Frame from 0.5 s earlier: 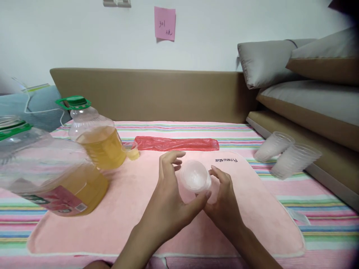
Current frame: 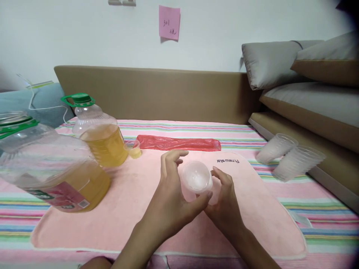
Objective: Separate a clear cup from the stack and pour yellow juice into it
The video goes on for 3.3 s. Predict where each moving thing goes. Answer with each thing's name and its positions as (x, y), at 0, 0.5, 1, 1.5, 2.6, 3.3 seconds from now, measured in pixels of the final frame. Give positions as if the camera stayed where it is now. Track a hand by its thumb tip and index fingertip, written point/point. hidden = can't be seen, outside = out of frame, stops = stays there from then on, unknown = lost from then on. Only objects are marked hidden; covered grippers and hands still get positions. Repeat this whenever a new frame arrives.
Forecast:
single clear plastic cup: (196, 179) (195, 179) (193, 175) (170, 168) (189, 189) (195, 193)
stack of clear plastic cups: (203, 184) (202, 184) (201, 183) (217, 168) (344, 164) (325, 183)
left hand: (204, 191)/(188, 155) (202, 188)/(186, 156) (201, 184)/(182, 153) (180, 175)/(158, 144) (192, 197)/(193, 169) (180, 162)/(176, 166)
right hand: (201, 190)/(214, 168) (202, 188)/(214, 169) (203, 188)/(211, 170) (214, 179)/(232, 158) (294, 173)/outside (302, 187)/(358, 193)

